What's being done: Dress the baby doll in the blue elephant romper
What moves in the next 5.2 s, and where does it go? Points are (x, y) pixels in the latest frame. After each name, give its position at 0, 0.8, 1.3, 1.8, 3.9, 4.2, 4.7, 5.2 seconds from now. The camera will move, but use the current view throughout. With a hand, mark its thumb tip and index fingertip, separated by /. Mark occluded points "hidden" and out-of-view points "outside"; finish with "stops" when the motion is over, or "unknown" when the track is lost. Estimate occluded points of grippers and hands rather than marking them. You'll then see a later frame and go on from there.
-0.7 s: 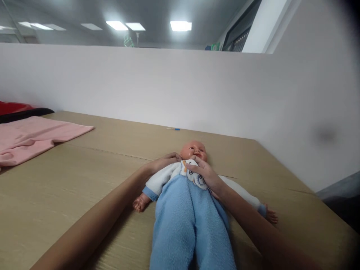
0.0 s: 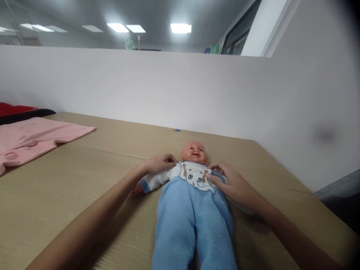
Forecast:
blue elephant romper: (194, 212) (192, 218) (191, 220) (191, 219) (190, 218) (191, 218) (189, 219) (192, 221)
left hand: (177, 164)/(176, 165) (224, 183)/(221, 178) (231, 184)/(230, 182) (220, 176)/(212, 177) (202, 169)/(207, 166) (203, 170)/(208, 167) (207, 170)/(207, 166) (225, 182)/(220, 177)
right hand: (209, 175)/(209, 171) (250, 188)/(250, 176) (227, 189)/(222, 190) (232, 182)/(231, 189) (228, 200)/(226, 191) (242, 202)/(239, 191) (247, 198)/(248, 186) (226, 207)/(226, 212)

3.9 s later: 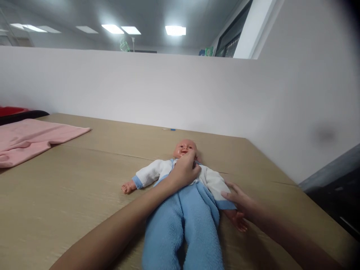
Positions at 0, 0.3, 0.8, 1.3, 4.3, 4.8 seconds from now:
baby doll in white shirt: (184, 175) (184, 175) (183, 175) (185, 176) (157, 160) (158, 160)
blue elephant romper: (183, 211) (183, 210) (181, 212) (184, 213) (147, 192) (148, 192)
left hand: (194, 165)/(199, 161) (195, 165)/(199, 162) (199, 165)/(199, 161) (214, 175)/(210, 170) unknown
right hand: (217, 192)/(217, 184) (230, 193)/(229, 184) (235, 190)/(237, 179) (215, 197)/(215, 202) (175, 174)/(176, 181) (175, 183)/(179, 179)

